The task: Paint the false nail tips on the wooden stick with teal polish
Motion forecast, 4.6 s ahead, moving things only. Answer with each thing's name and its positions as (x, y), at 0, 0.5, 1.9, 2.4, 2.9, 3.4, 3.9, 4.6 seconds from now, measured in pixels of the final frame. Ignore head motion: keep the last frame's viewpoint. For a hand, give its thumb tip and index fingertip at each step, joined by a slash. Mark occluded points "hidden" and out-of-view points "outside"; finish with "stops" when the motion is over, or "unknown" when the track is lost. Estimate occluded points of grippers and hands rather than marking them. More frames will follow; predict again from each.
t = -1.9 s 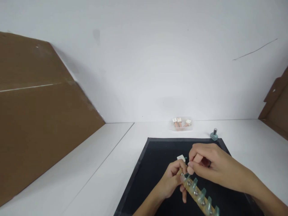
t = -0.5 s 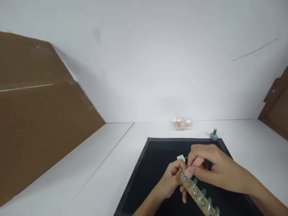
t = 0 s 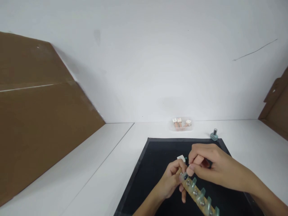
wooden stick with false nail tips: (197, 194) (196, 197) (197, 197) (198, 197) (198, 193) (200, 192) (201, 192) (192, 199)
pink-handled nail polish brush: (194, 165) (198, 158) (195, 162) (193, 165) (198, 163) (198, 164) (194, 168) (193, 160)
left hand: (186, 174)/(184, 175) (184, 177)/(180, 177) (185, 176)/(182, 177) (188, 175)/(186, 176) (190, 185)/(187, 183) (192, 186)/(188, 183) (193, 185)/(191, 180) (179, 172)/(182, 172)
right hand: (189, 165)/(193, 174) (195, 158)/(198, 167) (193, 161)/(197, 169) (187, 164)/(193, 173) (190, 160)/(197, 169) (191, 161)/(201, 173) (187, 166)/(199, 175) (186, 160)/(189, 166)

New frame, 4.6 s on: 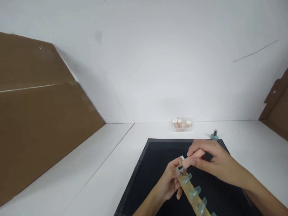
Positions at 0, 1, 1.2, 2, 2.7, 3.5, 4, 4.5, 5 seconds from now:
wooden stick with false nail tips: (193, 196) (188, 194) (189, 193) (197, 192) (197, 193) (193, 195) (194, 192) (194, 190) (192, 190)
pink-handled nail polish brush: (193, 158) (192, 158) (192, 158) (196, 165) (196, 166) (198, 158) (195, 162) (194, 165) (193, 165)
left hand: (180, 170)/(182, 170) (178, 167)/(179, 170) (179, 167)/(180, 169) (188, 170)/(184, 173) (186, 170)/(183, 173) (180, 172)/(178, 174) (181, 169)/(180, 172) (180, 168)/(180, 170) (179, 167)/(177, 170)
right hand: (186, 157)/(189, 163) (187, 158)/(191, 165) (187, 158)/(192, 165) (192, 164)/(197, 171) (189, 162)/(197, 171) (192, 155)/(197, 164) (190, 160)/(196, 169) (189, 163)/(194, 172) (190, 163)/(194, 172)

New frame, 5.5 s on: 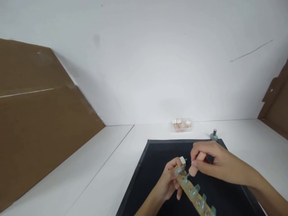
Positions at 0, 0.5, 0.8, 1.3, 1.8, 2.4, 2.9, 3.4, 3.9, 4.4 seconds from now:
wooden stick with false nail tips: (193, 194) (192, 192) (192, 193) (193, 191) (193, 191) (189, 192) (193, 190) (192, 188) (191, 187) (188, 188)
pink-handled nail polish brush: (197, 164) (196, 164) (196, 162) (194, 165) (194, 165) (201, 161) (199, 167) (198, 170) (198, 171) (202, 165)
left hand: (179, 170)/(179, 172) (178, 167)/(178, 169) (178, 168)/(178, 171) (179, 166)/(179, 169) (178, 166)/(179, 169) (175, 169)/(175, 171) (178, 166)/(178, 169) (179, 164)/(178, 167) (177, 164)/(177, 167) (175, 165)/(174, 168)
right hand: (191, 160)/(197, 167) (191, 161)/(195, 168) (191, 159)/(195, 167) (190, 164)/(194, 171) (189, 164)/(193, 170) (193, 158)/(200, 167) (193, 166)/(201, 175) (195, 169)/(199, 176) (194, 170)/(198, 176) (198, 165)/(204, 172)

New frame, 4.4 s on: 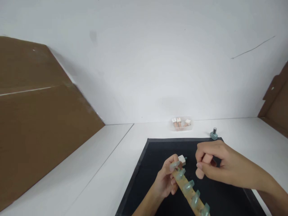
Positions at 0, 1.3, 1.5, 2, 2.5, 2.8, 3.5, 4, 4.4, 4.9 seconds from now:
wooden stick with false nail tips: (189, 190) (191, 189) (189, 192) (189, 190) (190, 190) (191, 193) (196, 193) (194, 196) (194, 192) (192, 192)
pink-handled nail polish brush: (203, 166) (198, 169) (202, 165) (201, 167) (200, 168) (201, 167) (198, 173) (204, 166) (198, 172) (198, 171)
left hand: (175, 165)/(174, 169) (177, 163)/(177, 167) (176, 166)/(175, 170) (175, 164)/(174, 169) (176, 164)/(175, 168) (176, 166)/(175, 169) (181, 166)/(180, 168) (179, 169)/(178, 171) (179, 166)/(178, 168) (178, 166)/(177, 168)
right hand: (199, 165)/(206, 174) (195, 169)/(200, 175) (199, 165)/(205, 173) (198, 166)/(204, 173) (196, 168)/(201, 176) (199, 166)/(204, 174) (191, 172)/(198, 178) (198, 164)/(205, 174) (196, 173)/(200, 178) (195, 170)/(199, 178)

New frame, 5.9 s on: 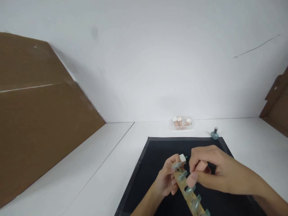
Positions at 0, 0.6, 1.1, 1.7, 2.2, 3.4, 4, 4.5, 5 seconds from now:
wooden stick with false nail tips: (189, 193) (190, 191) (189, 191) (188, 190) (185, 193) (187, 192) (187, 192) (184, 194) (186, 188)
pink-handled nail polish brush: (196, 174) (198, 171) (199, 170) (198, 175) (201, 169) (198, 171) (195, 173) (201, 168) (199, 179)
right hand: (192, 174)/(196, 181) (195, 171)/(198, 179) (194, 170)/(198, 178) (194, 174)/(198, 181) (198, 168)/(202, 176) (196, 171)/(200, 178) (192, 171)/(197, 178) (200, 167)/(203, 174) (194, 178)/(201, 185)

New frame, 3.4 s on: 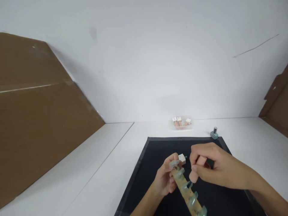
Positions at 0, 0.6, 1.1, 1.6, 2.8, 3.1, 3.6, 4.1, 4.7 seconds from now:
pink-handled nail polish brush: (197, 169) (195, 171) (200, 166) (199, 176) (199, 176) (199, 178) (200, 174) (201, 172) (201, 171)
right hand: (195, 169)/(199, 176) (191, 169)/(196, 176) (199, 165)/(202, 172) (193, 176)/(200, 182) (196, 177)/(201, 184) (193, 177)/(200, 184) (195, 173)/(201, 180) (194, 170)/(203, 178) (194, 168)/(202, 177)

